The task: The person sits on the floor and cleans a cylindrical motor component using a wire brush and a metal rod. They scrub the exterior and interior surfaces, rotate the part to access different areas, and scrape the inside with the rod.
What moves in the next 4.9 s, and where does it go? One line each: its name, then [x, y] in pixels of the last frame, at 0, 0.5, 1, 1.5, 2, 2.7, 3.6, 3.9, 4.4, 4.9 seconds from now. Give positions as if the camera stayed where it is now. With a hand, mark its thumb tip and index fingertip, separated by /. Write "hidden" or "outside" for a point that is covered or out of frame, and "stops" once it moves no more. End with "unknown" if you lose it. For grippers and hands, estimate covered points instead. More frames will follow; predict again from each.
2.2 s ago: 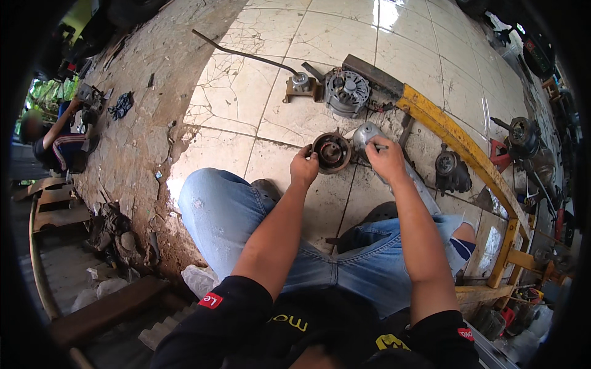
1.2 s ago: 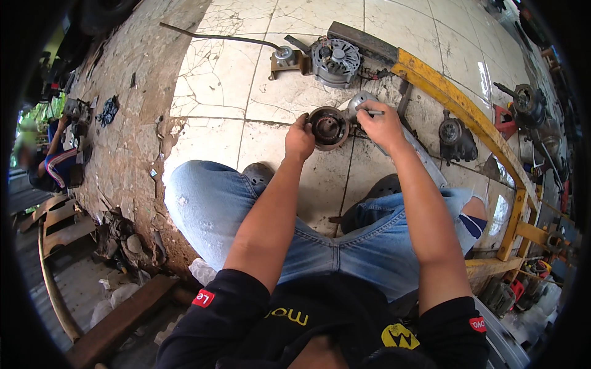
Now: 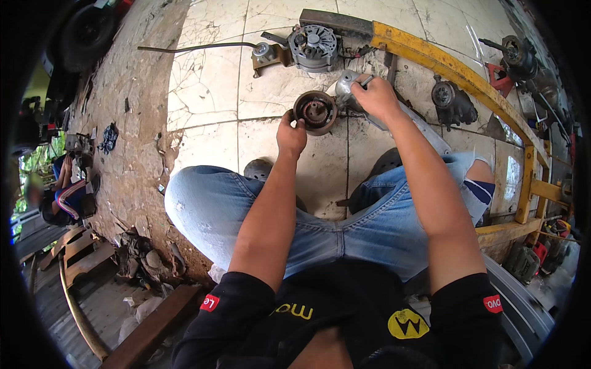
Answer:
thin metal rod: [360, 87] [352, 100] [369, 85] [363, 87] [357, 87] [372, 78] [349, 106] [351, 106] [348, 105] [392, 86]
left hand: [301, 119]/[294, 113] [298, 118]/[291, 109] [295, 118]/[289, 107] [297, 118]/[290, 107] [297, 119]/[290, 109] [297, 118]/[290, 108] [313, 124]/[287, 104] [331, 134]/[289, 105] stops
right hand: [352, 86]/[355, 88] [350, 92]/[351, 95] [358, 88]/[357, 88] [352, 80]/[355, 89] [346, 84]/[356, 99] [355, 73]/[354, 81] [360, 113]/[353, 104] [359, 114]/[352, 104] [360, 116]/[353, 106] [399, 92]/[396, 88]

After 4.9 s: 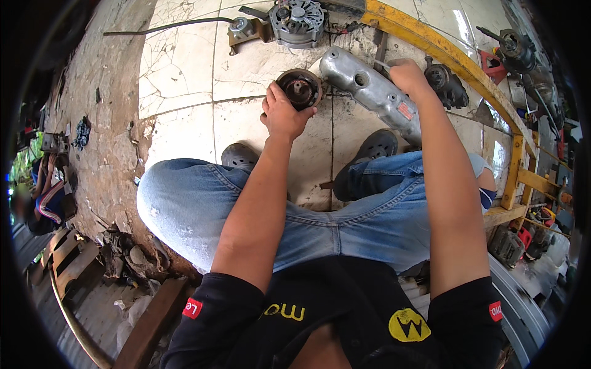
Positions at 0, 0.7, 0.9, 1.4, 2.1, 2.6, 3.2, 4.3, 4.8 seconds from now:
dark cylindrical motor housing: [299, 89] [293, 95] [295, 97] [294, 96] [301, 86] [310, 81] [308, 84] [310, 85] [301, 89]
thin metal rod: [383, 65] hidden hidden hidden [410, 70] stops
wire brush: [380, 50] [380, 50] [383, 39] [394, 42] [339, 79] [308, 92] [300, 77] [321, 83] [383, 48]
left hand: [313, 113]/[271, 84] [296, 121]/[269, 77] [295, 123]/[269, 78] [297, 121]/[270, 76] [314, 80]/[271, 72] [319, 94]/[288, 70] [320, 109]/[285, 69] [325, 112]/[285, 71] [303, 85]/[294, 78]
right hand: [392, 72]/[388, 68] [397, 77]/[399, 77] [380, 66]/[383, 67] [389, 66]/[397, 71] [335, 101]/[347, 84] [333, 124]/[352, 95] [332, 108]/[344, 76] [356, 115]/[358, 84] [379, 83]/[383, 54]

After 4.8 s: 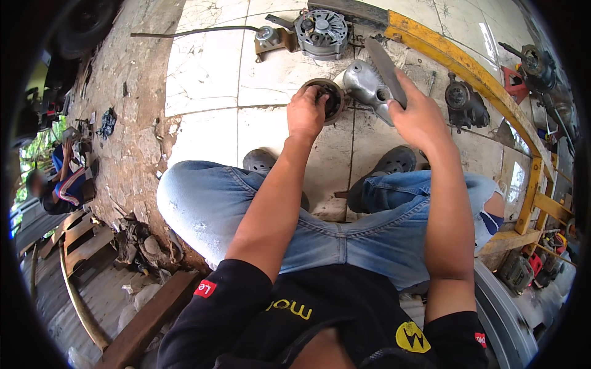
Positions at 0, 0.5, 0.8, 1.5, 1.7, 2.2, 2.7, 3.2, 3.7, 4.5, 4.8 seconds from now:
dark cylindrical motor housing: [323, 101] [291, 111] [292, 110] [316, 112] [313, 114] [317, 110] [312, 111] [305, 109] [301, 114] [307, 108] [307, 108]
wire brush: [388, 74] [380, 65] [365, 73] [294, 103] [290, 96] [303, 89] [295, 97] [315, 102] [285, 94] [310, 93] [356, 66]
left hand: [325, 97]/[317, 89] [253, 109]/[254, 109] [254, 108]/[256, 108] [293, 130]/[292, 131] [296, 133]/[298, 136] [293, 127]/[297, 134] [297, 141]/[287, 131] [303, 125]/[273, 105] [307, 130]/[279, 107] stops
right hand: [396, 101]/[402, 71] [393, 97]/[396, 61] [377, 99]/[379, 65] [314, 122]/[302, 98] [304, 117]/[296, 94] [314, 118]/[306, 91] [312, 120]/[304, 94] [330, 120]/[322, 94] [301, 108]/[293, 88] [331, 111]/[317, 87] [378, 82]/[375, 59]

